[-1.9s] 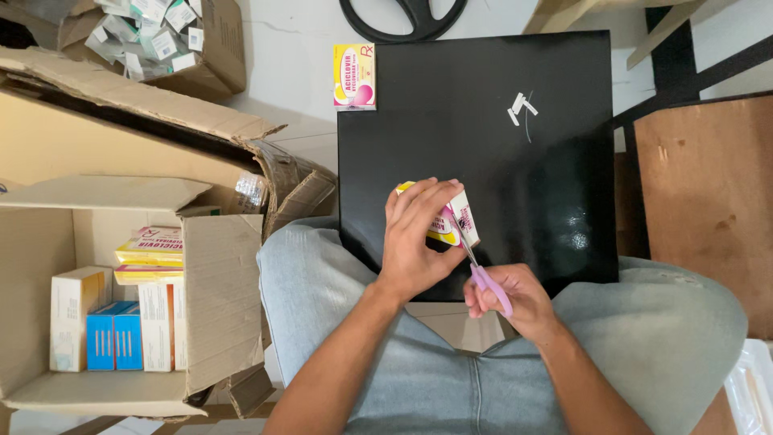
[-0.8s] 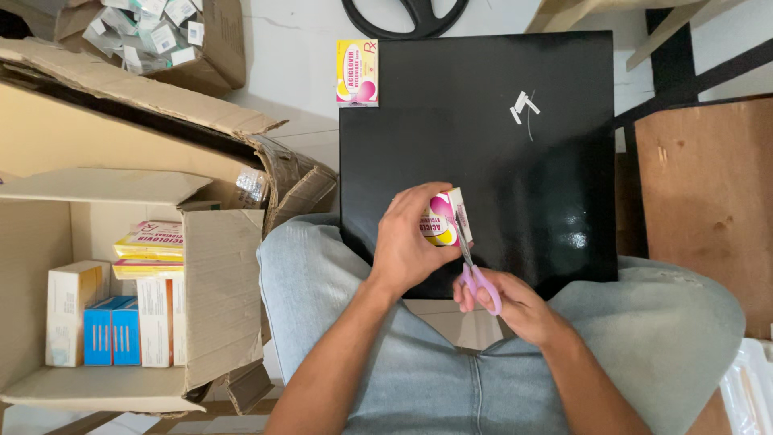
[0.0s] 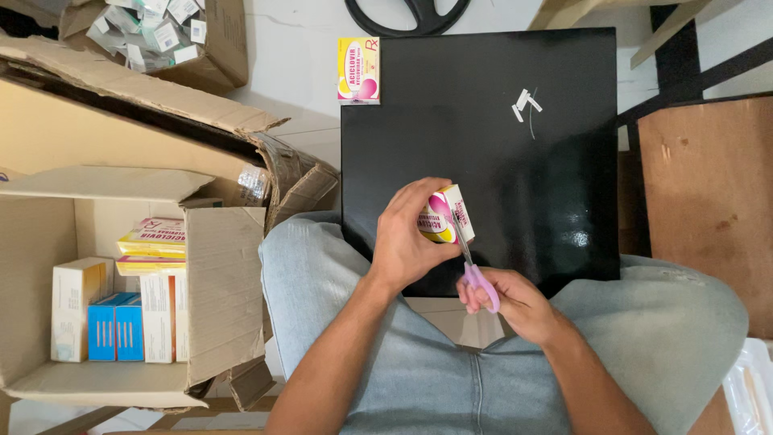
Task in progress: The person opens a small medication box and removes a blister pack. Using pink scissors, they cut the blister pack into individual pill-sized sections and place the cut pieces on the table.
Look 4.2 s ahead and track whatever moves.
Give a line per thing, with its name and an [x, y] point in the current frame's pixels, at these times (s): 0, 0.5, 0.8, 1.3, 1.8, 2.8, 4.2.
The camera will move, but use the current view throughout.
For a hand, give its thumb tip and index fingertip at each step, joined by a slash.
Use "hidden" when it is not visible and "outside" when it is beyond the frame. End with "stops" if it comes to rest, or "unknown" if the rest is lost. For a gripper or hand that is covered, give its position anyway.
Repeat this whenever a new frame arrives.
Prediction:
yellow and pink Aciclovir box: [441, 215] [439, 205] [459, 217] [469, 231] [473, 237] [459, 223] [463, 230]
pink scissors: [470, 266] [511, 226] [505, 248] hidden hidden [502, 255] [502, 255]
left hand: [462, 241]/[447, 186] [467, 231]/[443, 173] [483, 245]/[471, 184] [484, 259]/[495, 210] [490, 267]/[494, 213] [480, 249]/[483, 197] [470, 259]/[485, 206]
right hand: [475, 293]/[470, 304] [498, 248]/[499, 243] [500, 254]/[496, 248] [488, 245]/[497, 237] [521, 245]/[517, 222] [493, 247]/[501, 242] [489, 254]/[503, 212]

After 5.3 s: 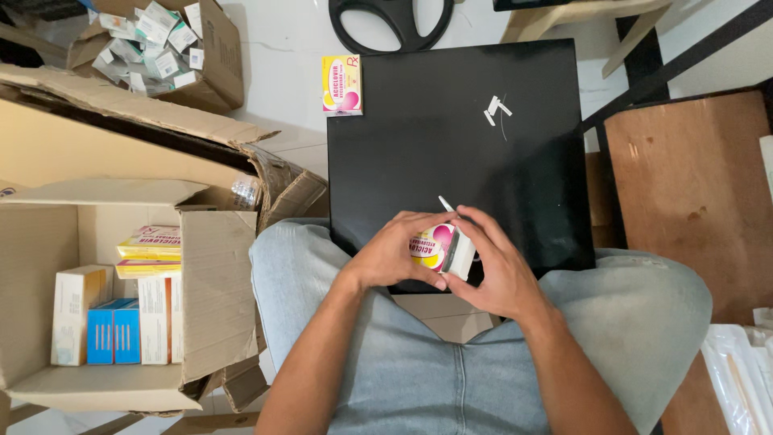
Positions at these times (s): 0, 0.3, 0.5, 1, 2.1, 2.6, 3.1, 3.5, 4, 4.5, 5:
yellow and pink Aciclovir box: [432, 245] [433, 239] [446, 229] [462, 242] [393, 178] [370, 175] stops
pink scissors: [448, 207] [448, 207] [448, 207] [448, 207] [448, 207] [448, 207] [448, 207] [448, 207] [423, 250] [420, 259] [421, 249]
white blister pack: hidden hidden hidden hidden [494, 219] [522, 180] [502, 200] [443, 221] [427, 197] [410, 172] [418, 198]
left hand: [444, 288]/[453, 213] [450, 279]/[448, 212] [463, 271]/[455, 205] [472, 284]/[481, 212] [398, 194]/[378, 147] [487, 248]/[486, 192] [478, 247]/[454, 202] [448, 223]/[445, 215] [429, 209]/[426, 188] [406, 190]/[406, 175] [427, 208]/[425, 193]
right hand: [447, 278]/[456, 217] [463, 267]/[465, 211] [488, 238]/[495, 212] [486, 240]/[480, 221] [516, 215]/[524, 201] [532, 204]/[548, 191] [520, 214]/[526, 208] [492, 228]/[487, 221] [470, 258]/[476, 245] [467, 279]/[456, 275] [447, 287]/[446, 274]

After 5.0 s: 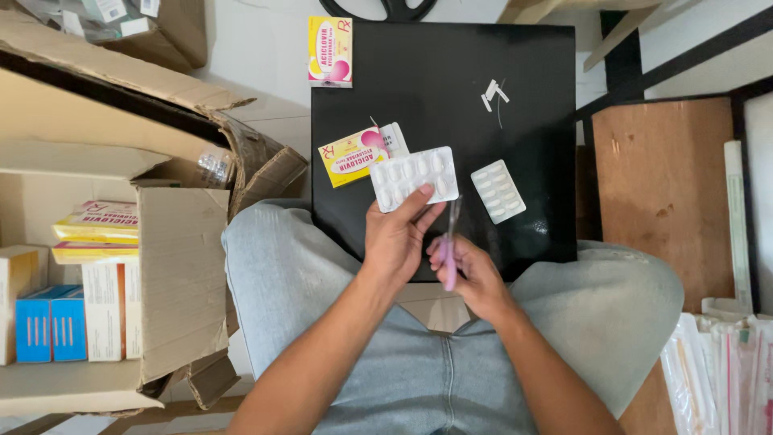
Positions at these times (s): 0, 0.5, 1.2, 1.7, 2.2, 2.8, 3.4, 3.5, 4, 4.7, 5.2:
pink scissors: [449, 244] [464, 236] [471, 231] [481, 224] [485, 223] [511, 198] [465, 121] [501, 90] [490, 148] [482, 83] [551, 168]
white blister pack: [414, 179] [423, 185] [428, 185] [433, 192] [434, 194] [402, 186] [352, 160] [350, 161] [346, 167] [359, 162] [420, 173]
thin white blister edge strip: hidden hidden hidden hidden hidden [466, 185] [466, 185] [466, 185] [471, 149] [477, 96] [491, 91]
left hand: [424, 191]/[422, 174] [436, 192]/[434, 181] [442, 194]/[440, 183] [446, 200]/[444, 191] [447, 204]/[446, 196] [418, 192]/[408, 180] [369, 161]/[351, 145] [368, 161]/[352, 146] [366, 165]/[354, 151] [375, 165]/[360, 149] [430, 184]/[421, 165]
right hand: [437, 274]/[435, 260] [447, 266]/[443, 260] [451, 260]/[444, 261] [457, 255]/[450, 257] [455, 251]/[445, 250] [485, 222]/[483, 217] [439, 150]/[450, 142] [469, 132]/[475, 125] [457, 189]/[467, 182] [466, 132]/[473, 121] [487, 224]/[478, 221]

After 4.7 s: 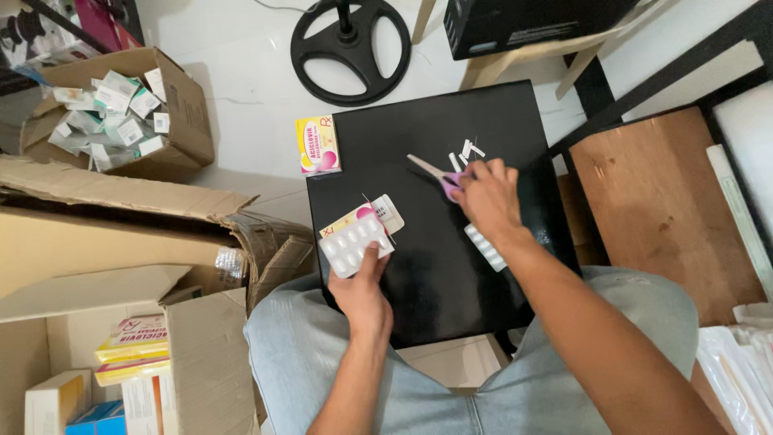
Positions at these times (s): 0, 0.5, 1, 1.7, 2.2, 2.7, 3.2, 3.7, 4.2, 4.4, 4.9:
pink scissors: [444, 179] [502, 247] [460, 304] [457, 302] [451, 303] [448, 300] [448, 303] [447, 302] [452, 301] stops
white blister pack: [356, 244] [414, 245] [407, 233] [433, 244] [431, 245] [423, 248] [432, 257] [436, 264] [442, 266] [443, 271] [446, 274]
left hand: [372, 244]/[357, 231] [425, 254]/[414, 236] [406, 247]/[407, 233] [433, 257]/[435, 246] [430, 258]/[429, 241] [415, 246]/[418, 242] [425, 253]/[428, 253] [429, 259]/[430, 259] [432, 259]/[435, 261] [438, 264]/[436, 263] [442, 266]/[438, 268]
right hand: [453, 192]/[457, 181] [488, 281]/[479, 279] [456, 334]/[453, 319] [452, 329]/[447, 324] [448, 329]/[447, 333] [449, 322]/[448, 331] [446, 325]/[448, 336] [442, 322]/[445, 334] [445, 317]/[444, 331] [447, 315]/[443, 325] [449, 310]/[444, 324]

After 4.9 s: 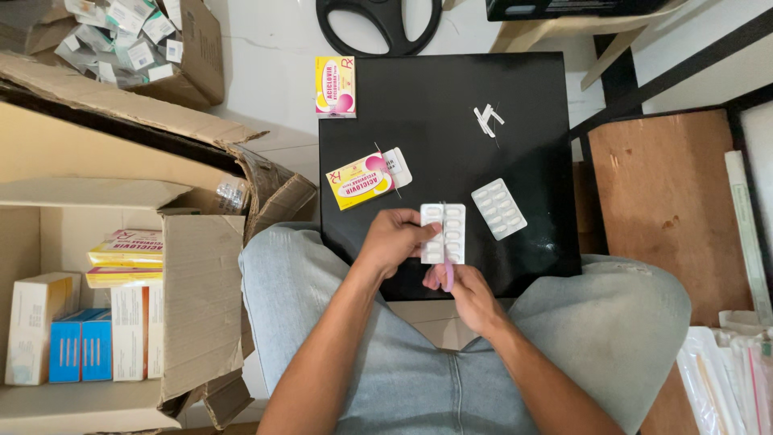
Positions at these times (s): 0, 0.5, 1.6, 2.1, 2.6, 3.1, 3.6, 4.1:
white blister pack: [442, 233] [436, 235] [416, 208] [419, 212] [421, 209] [420, 212] [418, 223] [412, 199]
left hand: [439, 224]/[436, 227] [432, 223]/[431, 228] [424, 214]/[425, 203] [429, 215]/[427, 200] [430, 215]/[428, 199] [428, 218]/[425, 205] [429, 225]/[427, 219] [414, 201]/[412, 190]

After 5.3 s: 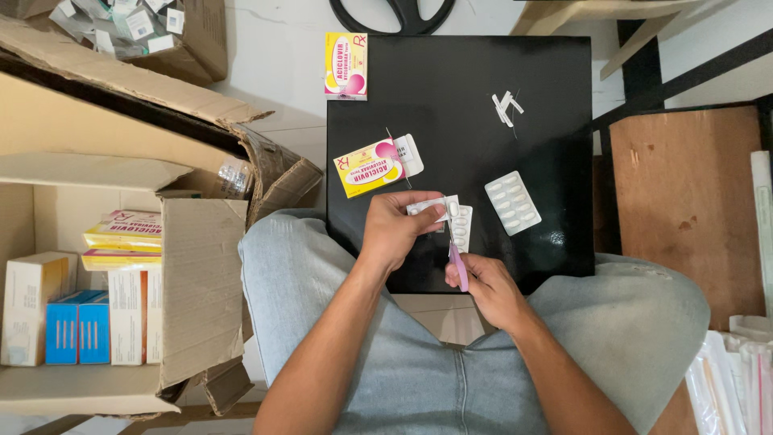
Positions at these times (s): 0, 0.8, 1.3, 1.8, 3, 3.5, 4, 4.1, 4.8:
white blister pack: [432, 209] [430, 191] [439, 202] [440, 202] [437, 207] [437, 213] [430, 191] [438, 190] [445, 202]
left hand: [440, 208]/[440, 199] [430, 195]/[427, 182] [437, 200]/[439, 188] [440, 201]/[441, 188] [441, 207]/[440, 195] [441, 207]/[427, 201] [426, 193]/[421, 182] [428, 195]/[424, 183] [440, 205]/[437, 193]

